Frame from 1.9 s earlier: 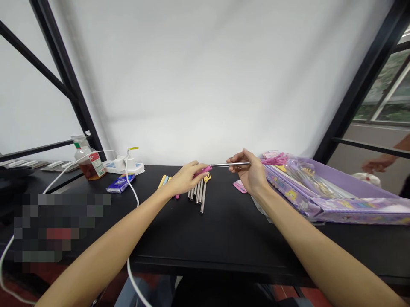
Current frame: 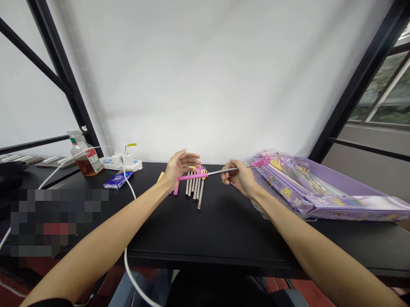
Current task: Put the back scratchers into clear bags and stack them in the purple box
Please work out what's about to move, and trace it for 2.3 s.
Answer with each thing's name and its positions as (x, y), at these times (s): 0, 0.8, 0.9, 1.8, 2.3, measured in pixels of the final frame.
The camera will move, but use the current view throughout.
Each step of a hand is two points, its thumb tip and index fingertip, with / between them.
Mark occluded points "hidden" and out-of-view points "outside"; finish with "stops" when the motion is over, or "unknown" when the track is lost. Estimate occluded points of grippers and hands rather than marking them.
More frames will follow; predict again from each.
metal back scratcher with pink claw: (225, 171) (228, 178) stops
pink handle sleeve: (192, 177) (199, 181) (198, 181) (200, 182) (201, 183)
left hand: (186, 148)/(199, 158) (184, 149)/(199, 156) (185, 149)/(201, 157) (190, 153)/(203, 163) (195, 155)/(206, 165)
right hand: (229, 160)/(230, 176) (213, 171)/(215, 188) (213, 172)/(215, 189) (210, 174)/(213, 191) (209, 172)/(213, 189)

